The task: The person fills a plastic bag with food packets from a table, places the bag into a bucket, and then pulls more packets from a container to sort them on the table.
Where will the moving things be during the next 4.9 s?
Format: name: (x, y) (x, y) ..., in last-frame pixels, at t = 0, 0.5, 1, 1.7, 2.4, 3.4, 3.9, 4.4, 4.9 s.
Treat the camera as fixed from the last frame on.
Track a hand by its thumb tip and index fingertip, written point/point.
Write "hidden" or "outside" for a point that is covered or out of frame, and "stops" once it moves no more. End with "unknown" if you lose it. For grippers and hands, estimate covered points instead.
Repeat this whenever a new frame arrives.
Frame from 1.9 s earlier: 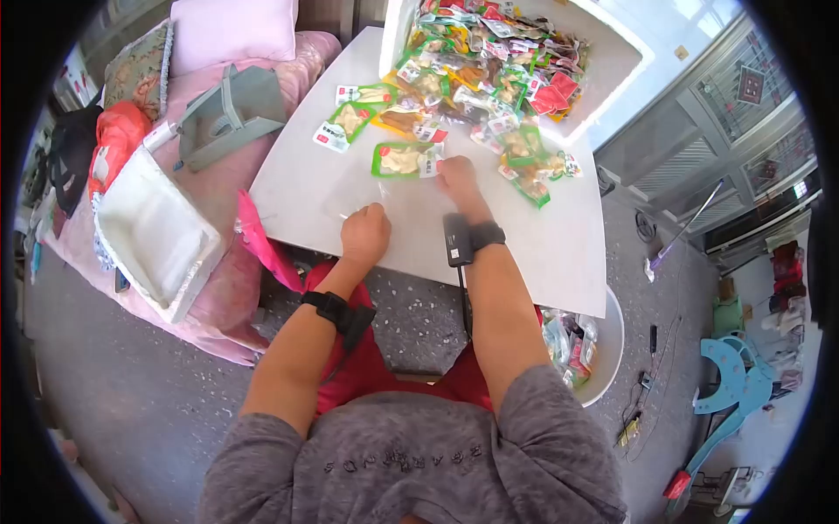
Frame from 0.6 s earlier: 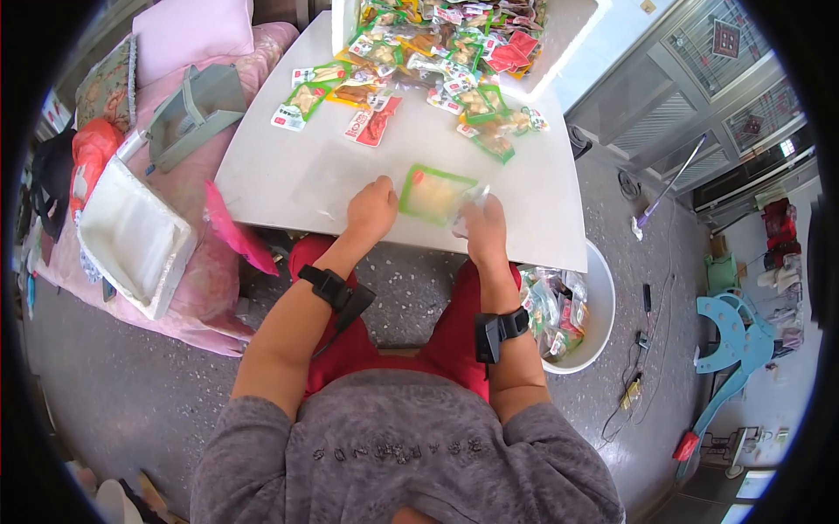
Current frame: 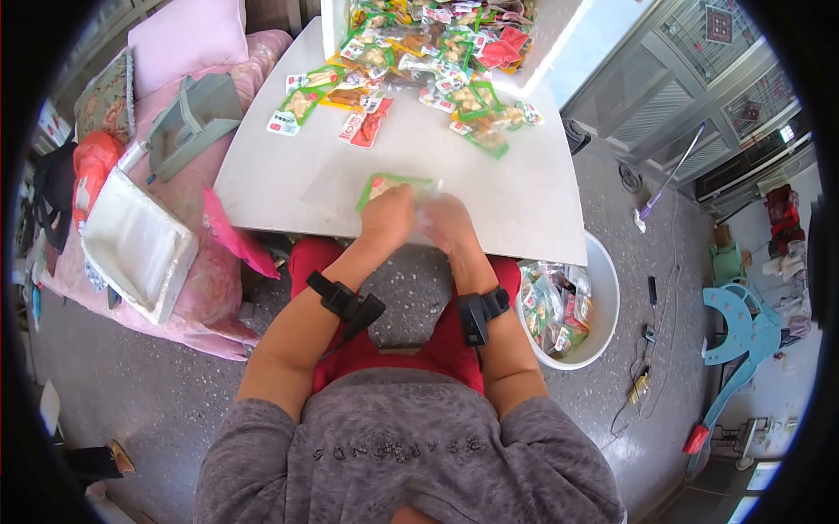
clear plastic zip bag: (364, 199) (335, 188) (309, 171) (292, 175) hidden (298, 175) (306, 175) (300, 173) (306, 176)
green-edged food packet: (391, 190) (338, 180) (316, 165) (296, 160) (289, 161) (307, 165) (312, 167) stops
green-edged food packet: (294, 111) (294, 111) (294, 111) (293, 103) (292, 102) (304, 106) (334, 105) (380, 185) (391, 200)
left hand: (409, 200)/(401, 201) (373, 184)/(366, 184) (359, 192)/(356, 190) (370, 193)/(365, 181) (363, 194)/(370, 188) (356, 194)/(357, 193) (358, 195)/(357, 193) (349, 176)/(347, 178) (364, 193)/(360, 190)
right hand: (426, 201)/(421, 197) (377, 180)/(372, 181) (351, 121)/(353, 121) (291, 130)/(290, 128) (261, 137)/(269, 120) (319, 122)/(324, 109) (352, 101)/(352, 98) (402, 208)/(398, 203) (400, 224)/(399, 221)

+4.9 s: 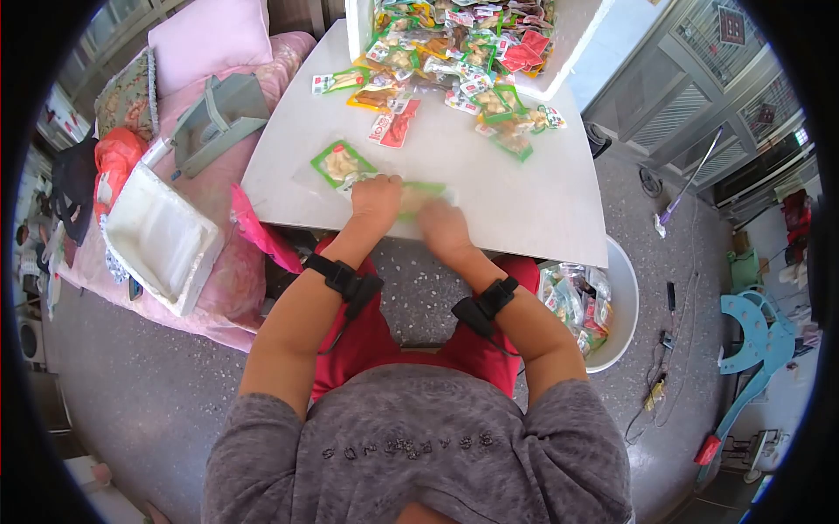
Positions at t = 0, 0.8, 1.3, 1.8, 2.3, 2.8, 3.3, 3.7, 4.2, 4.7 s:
clear plastic zip bag: (336, 174) (348, 195) (359, 205) (348, 195) (364, 189) (363, 185) (364, 186) (363, 187) (359, 190) (360, 201)
green-edged food packet: (343, 168) (347, 187) (347, 190) (348, 178) (358, 173) (363, 168) (363, 169) (362, 170) (359, 173) (365, 179)
green-edged food packet: (419, 199) (425, 205) (366, 211) (344, 202) (347, 194) (350, 189) (351, 188) (348, 189) (344, 196) (347, 203)
green-edged food packet: hidden hidden hidden (501, 101) (501, 101) (501, 101) (512, 104) (516, 110) (500, 150) (441, 227)
left hand: (393, 192)/(389, 189) (397, 187)/(393, 189) (414, 188)/(408, 188) (403, 184)/(399, 185) (408, 203)/(405, 203) stops
right hand: (428, 223)/(427, 220) (460, 200)/(463, 189) (411, 201)/(404, 199) (396, 208)/(390, 210) (523, 121)/(527, 120) (485, 126)/(492, 118) (501, 120)/(523, 115) (512, 117)/(528, 108) (522, 161)/(519, 155) (461, 222)/(450, 215)

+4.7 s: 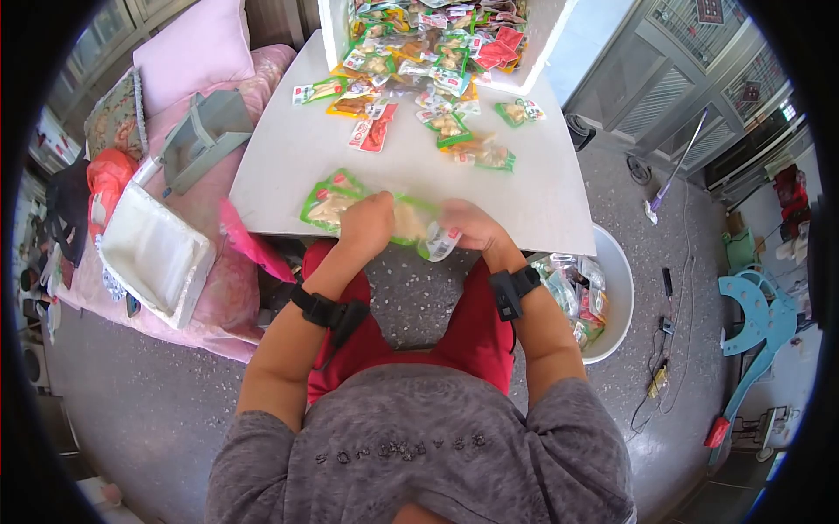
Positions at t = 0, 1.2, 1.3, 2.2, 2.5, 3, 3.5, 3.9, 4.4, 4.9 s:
clear plastic zip bag: (341, 206) (345, 211) (352, 211) (372, 202) (408, 199) (438, 253) (440, 241) (450, 261) (559, 291) (599, 291)
green-edged food packet: (422, 225) (367, 228) (362, 225) (373, 218) (406, 212) (434, 270) (427, 253) (437, 267) (554, 297) hidden
left hand: (387, 208)/(382, 208) (398, 194)/(394, 190) (400, 184)/(399, 176) (383, 152)/(386, 149) (361, 159)/(363, 154) (378, 204)/(381, 200) (395, 198)/(397, 198) (392, 211)/(398, 206) (469, 237)/(472, 235) (393, 224)/(394, 220)
right hand: (441, 219)/(430, 214) (408, 235)/(407, 239) (399, 255)/(399, 265) (432, 226)/(430, 229) (479, 199)/(476, 198) (510, 227)/(505, 228) (504, 235)/(500, 237) (500, 265)/(501, 263) (576, 299)/(574, 297) (623, 287)/(622, 290)

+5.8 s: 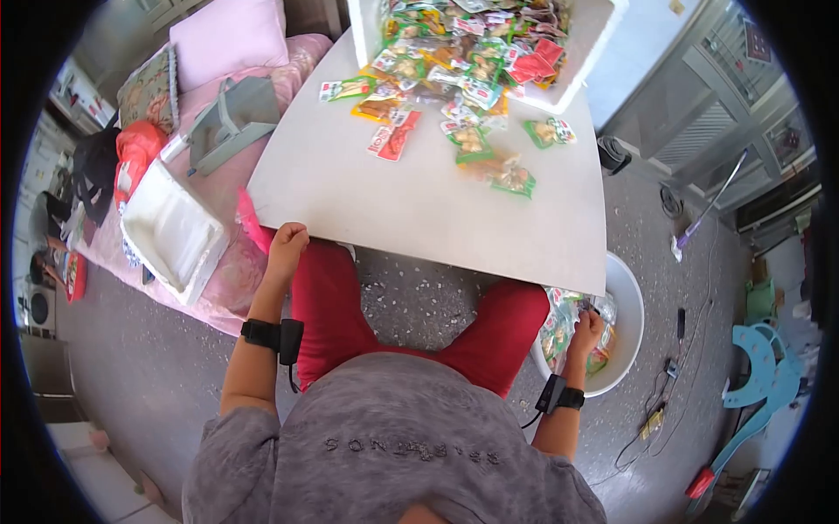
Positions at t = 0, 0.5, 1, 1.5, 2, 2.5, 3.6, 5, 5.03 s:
dark meat in clear packet: hidden hidden hidden hidden (438, 87) (431, 123) (409, 168) stops
red snack packet: hidden hidden (533, 59) (533, 59) (532, 75) (538, 122) stops
left hand: (305, 232)/(306, 229) (204, 236)/(200, 230) (307, 172)/(306, 163) (321, 168)/(318, 161) stops
right hand: (583, 313)/(582, 313) (534, 292)/(538, 286) (529, 170)/(536, 163) (463, 56)/(483, 48) (443, 78)/(459, 71) (441, 123)/(449, 116) (417, 87)/(427, 75) (406, 66)/(420, 63) (407, 70)/(420, 66)

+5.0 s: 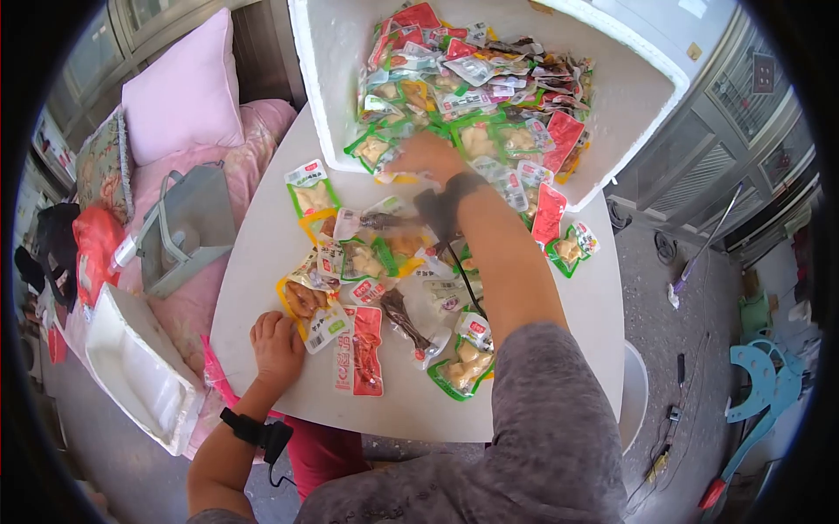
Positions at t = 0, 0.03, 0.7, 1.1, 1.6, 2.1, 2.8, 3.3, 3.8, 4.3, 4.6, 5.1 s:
bunch of red snack packets: hidden hidden hidden hidden hidden (444, 149) (474, 161) (490, 175) (476, 204) (459, 238) (420, 298) (420, 298)
red snack packet: (561, 139) (561, 139) (561, 139) (561, 139) (561, 139) (561, 139) (561, 139) (561, 139) (561, 139) (561, 139) (561, 139) (566, 159)
right hand: (388, 170)/(405, 157) (390, 178)/(405, 164) (483, 135)/(503, 126) (484, 146)/(492, 137) (477, 203)/(481, 186) (479, 148)/(494, 140) (470, 190)/(466, 186) (508, 200)/(515, 186) (465, 161)/(465, 153) (500, 277)/(495, 257) (552, 196)/(550, 187) (553, 176)/(551, 172)

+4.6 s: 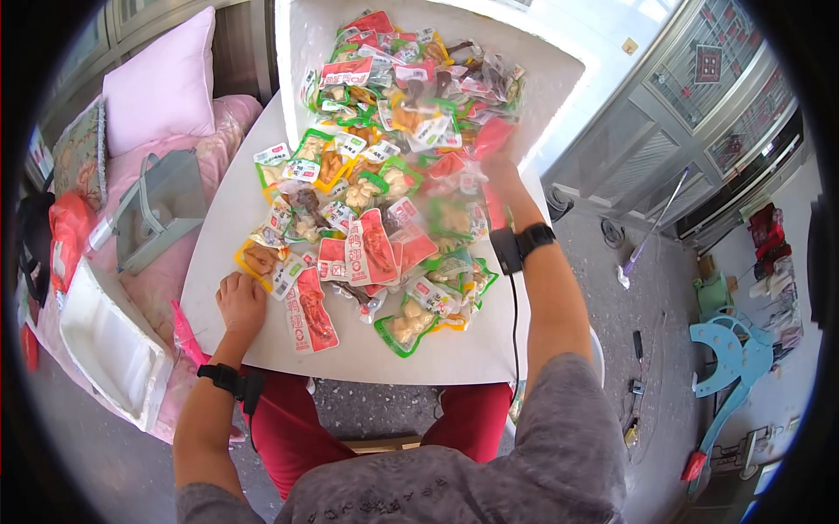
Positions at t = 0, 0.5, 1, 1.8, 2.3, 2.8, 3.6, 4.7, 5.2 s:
red snack packet: (492, 139) (494, 136) (488, 138) (477, 139) (396, 202) stops
yellow-edged food packet: hidden hidden hidden hidden (416, 150) (435, 151) (386, 312) stops
left hand: (255, 287)/(251, 282) (256, 286)/(251, 281) (255, 286)/(251, 282) (254, 287)/(250, 284) (255, 285)/(250, 282) (255, 287)/(250, 283) (254, 287)/(249, 285) (251, 305)/(247, 298) (133, 361)/(124, 354)
right hand: (481, 166)/(480, 160) (483, 152)/(482, 149) (478, 158)/(478, 158) (506, 159)/(496, 157) (434, 159)/(452, 156) (461, 159)/(466, 159) (446, 161)/(460, 143) (340, 241)/(338, 220) (314, 434)/(310, 422)

